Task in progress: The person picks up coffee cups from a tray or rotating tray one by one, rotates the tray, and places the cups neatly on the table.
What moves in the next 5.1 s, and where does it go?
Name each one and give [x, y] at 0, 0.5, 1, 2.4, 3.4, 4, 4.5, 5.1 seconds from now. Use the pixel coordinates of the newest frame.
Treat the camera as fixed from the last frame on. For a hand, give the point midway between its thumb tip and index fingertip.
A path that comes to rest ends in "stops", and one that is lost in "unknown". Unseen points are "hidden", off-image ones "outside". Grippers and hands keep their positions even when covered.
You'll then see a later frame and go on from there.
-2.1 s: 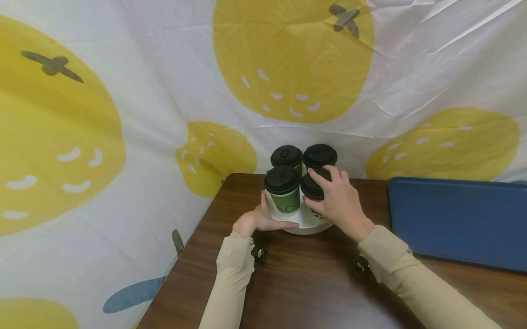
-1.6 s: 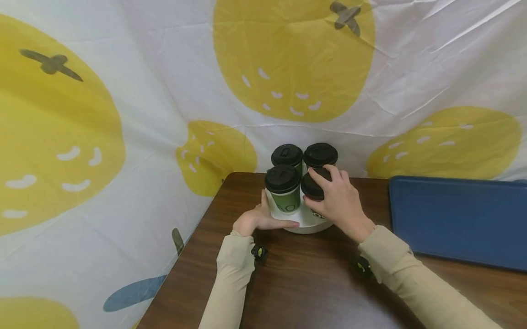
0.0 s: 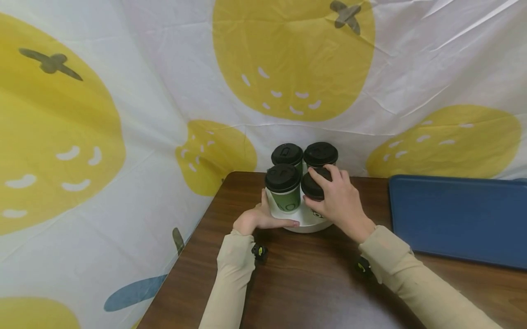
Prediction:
black paper cup with black lid: [316, 193] [317, 193] [319, 191] [321, 191] [326, 197] [332, 203] [350, 224] [354, 230]

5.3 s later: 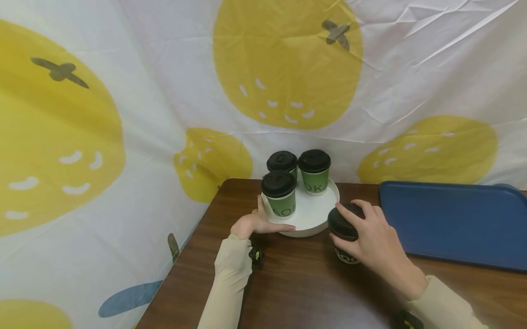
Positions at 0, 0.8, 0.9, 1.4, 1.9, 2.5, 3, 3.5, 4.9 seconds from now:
black paper cup with black lid: [347, 232] [348, 235] [348, 235] [348, 234] [351, 233] [354, 235] [358, 238] [363, 239] [370, 243]
right hand: [325, 217] [326, 220] [326, 220] [326, 220] [328, 217] [332, 220] [335, 221] [339, 222] [347, 227]

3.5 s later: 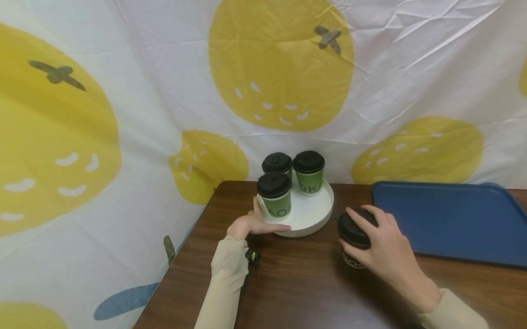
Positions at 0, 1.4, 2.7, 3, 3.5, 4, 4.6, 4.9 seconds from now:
black paper cup with black lid: [357, 238] [363, 241] [374, 243] [377, 244] [380, 246] [385, 247] [391, 248] [393, 249]
right hand: [334, 222] [340, 226] [350, 227] [352, 226] [356, 229] [360, 230] [365, 229] [367, 230]

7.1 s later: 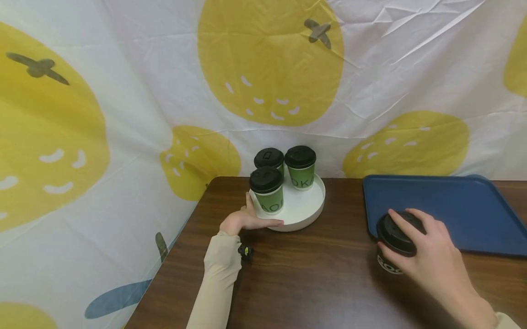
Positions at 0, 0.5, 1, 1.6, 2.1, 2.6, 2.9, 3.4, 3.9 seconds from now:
black paper cup with black lid: [397, 242] [401, 243] [405, 243] [411, 244] [414, 245] [416, 245] [419, 246] [425, 247] [431, 249]
right hand: [371, 224] [375, 224] [380, 226] [383, 225] [388, 225] [389, 226] [394, 227] [397, 226] [398, 225]

